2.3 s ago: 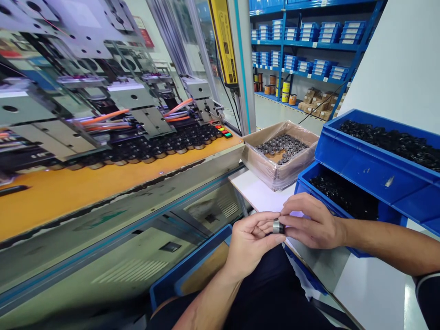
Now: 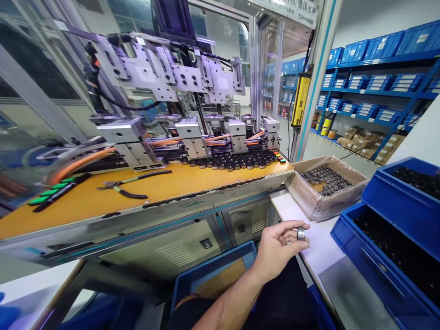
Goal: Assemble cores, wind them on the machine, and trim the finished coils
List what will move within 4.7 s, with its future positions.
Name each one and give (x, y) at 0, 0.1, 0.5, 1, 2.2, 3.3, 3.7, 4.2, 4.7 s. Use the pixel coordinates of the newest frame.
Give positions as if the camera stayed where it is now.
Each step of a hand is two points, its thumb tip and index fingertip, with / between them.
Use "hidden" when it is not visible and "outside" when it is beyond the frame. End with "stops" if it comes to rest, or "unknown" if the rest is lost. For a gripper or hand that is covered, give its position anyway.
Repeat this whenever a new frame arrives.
steel stator core: (300, 235) (310, 238) (332, 253) (334, 259) (153, 321) hidden hidden hidden hidden
black plastic end cap: hidden hidden (340, 255) (344, 262) (158, 308) hidden hidden hidden hidden
black-handled wire cutters: (124, 186) (124, 186) (124, 186) (124, 186) (124, 186) (124, 186) (124, 186) (68, 149) outside
left hand: (311, 247)/(306, 226) (318, 252)/(314, 231) (340, 269)/(333, 244) (345, 279)/(336, 248) (131, 328)/(183, 283) (187, 215)/(202, 218) (108, 205)/(135, 230) (107, 195)/(118, 219) (100, 157)/(111, 181)

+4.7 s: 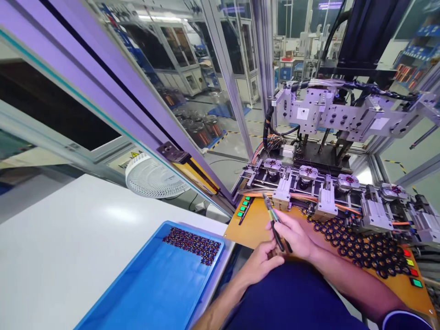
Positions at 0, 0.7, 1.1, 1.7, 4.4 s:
black-handled wire cutters: (275, 223) (287, 149) (282, 156) (274, 156) (370, 172)
left hand: (285, 255)/(282, 260) (272, 238)/(273, 240) (272, 240)/(272, 231) (271, 235)/(271, 228) unknown
right hand: (275, 223)/(266, 213) (269, 149)/(278, 156) (266, 158)/(277, 163) (266, 157)/(269, 159) (358, 171)/(356, 174)

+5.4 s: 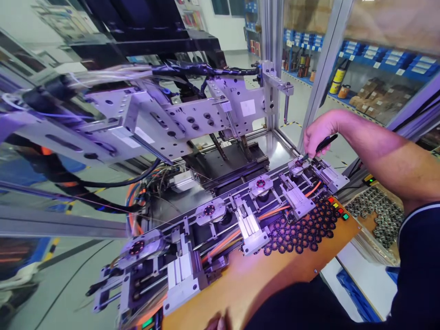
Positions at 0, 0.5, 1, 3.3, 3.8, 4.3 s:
black-handled wire cutters: (318, 148) (317, 148) (320, 217) hidden hidden hidden
copper-wound stator coil: (137, 247) (137, 247) (137, 247) (149, 250) (178, 291) outside
right hand: (307, 162)/(312, 158) (308, 160)/(310, 157) (330, 235)/(308, 222) unknown

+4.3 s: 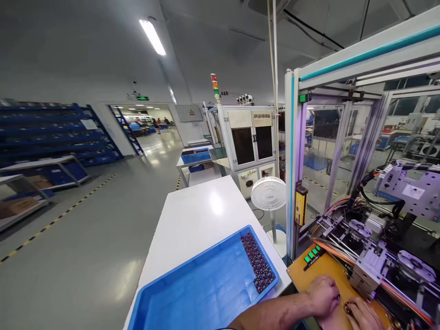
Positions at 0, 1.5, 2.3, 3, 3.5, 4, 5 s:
copper-wound stator coil: hidden outside (407, 311) (338, 303) stops
copper-wound stator coil: hidden outside outside (347, 312) stops
black-capped stator core: hidden hidden hidden hidden outside outside (364, 222)
left hand: (343, 305)/(340, 300) outside (336, 305)/(338, 310) (332, 323)/(335, 306) outside outside (335, 289)/(333, 274)

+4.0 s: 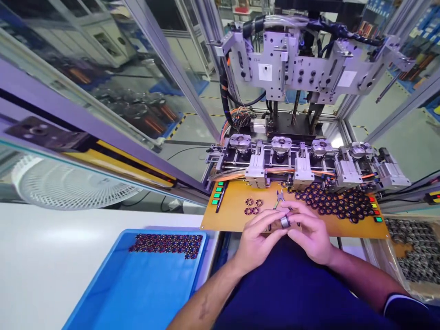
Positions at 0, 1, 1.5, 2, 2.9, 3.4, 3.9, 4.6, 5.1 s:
black-capped stator core: (285, 222) (238, 135) (239, 139) stops
black-capped stator core: hidden hidden hidden hidden hidden hidden (317, 205) (290, 218) (280, 206)
left hand: (284, 232)/(287, 217) (241, 208)/(235, 199) (240, 209)/(236, 199) (239, 208)/(236, 199) (230, 177)/(228, 165) (246, 150)/(244, 141) (251, 206)/(242, 184) (290, 226)/(292, 212) (277, 215)/(277, 199)
right hand: (287, 232)/(284, 227) (238, 138)/(235, 141) (240, 139)/(239, 142) (240, 139)/(238, 143) (321, 222)/(314, 208) (327, 234)/(319, 224) (315, 210)/(312, 207) (294, 226)/(290, 224) (285, 209)/(281, 210)

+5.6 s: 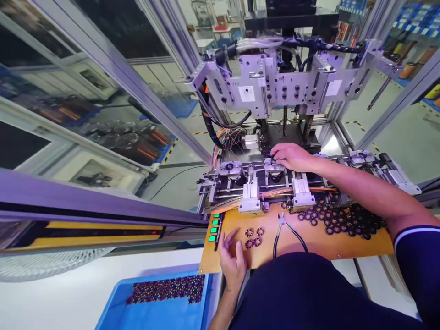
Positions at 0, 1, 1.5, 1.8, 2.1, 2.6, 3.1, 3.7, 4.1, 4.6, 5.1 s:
black-capped stator core: hidden hidden hidden hidden hidden (334, 228) (310, 252) (314, 216) (318, 155) stops
left hand: (238, 242)/(224, 232) (242, 242)/(228, 231) (241, 242)/(230, 231) (248, 209)/(244, 191) (286, 177)/(282, 164) (299, 200)/(291, 170) (309, 256)/(312, 247) (268, 249)/(257, 231) (236, 239)/(229, 228) stops
right hand: (277, 161)/(274, 165) (278, 163)/(276, 167) (289, 167)/(275, 164) (326, 212)/(316, 200) (348, 244)/(342, 230) (336, 237)/(331, 232) (317, 265)/(312, 264) (318, 221)/(313, 223) (322, 156)/(317, 159) (319, 159)/(315, 161) (332, 167)/(316, 164)

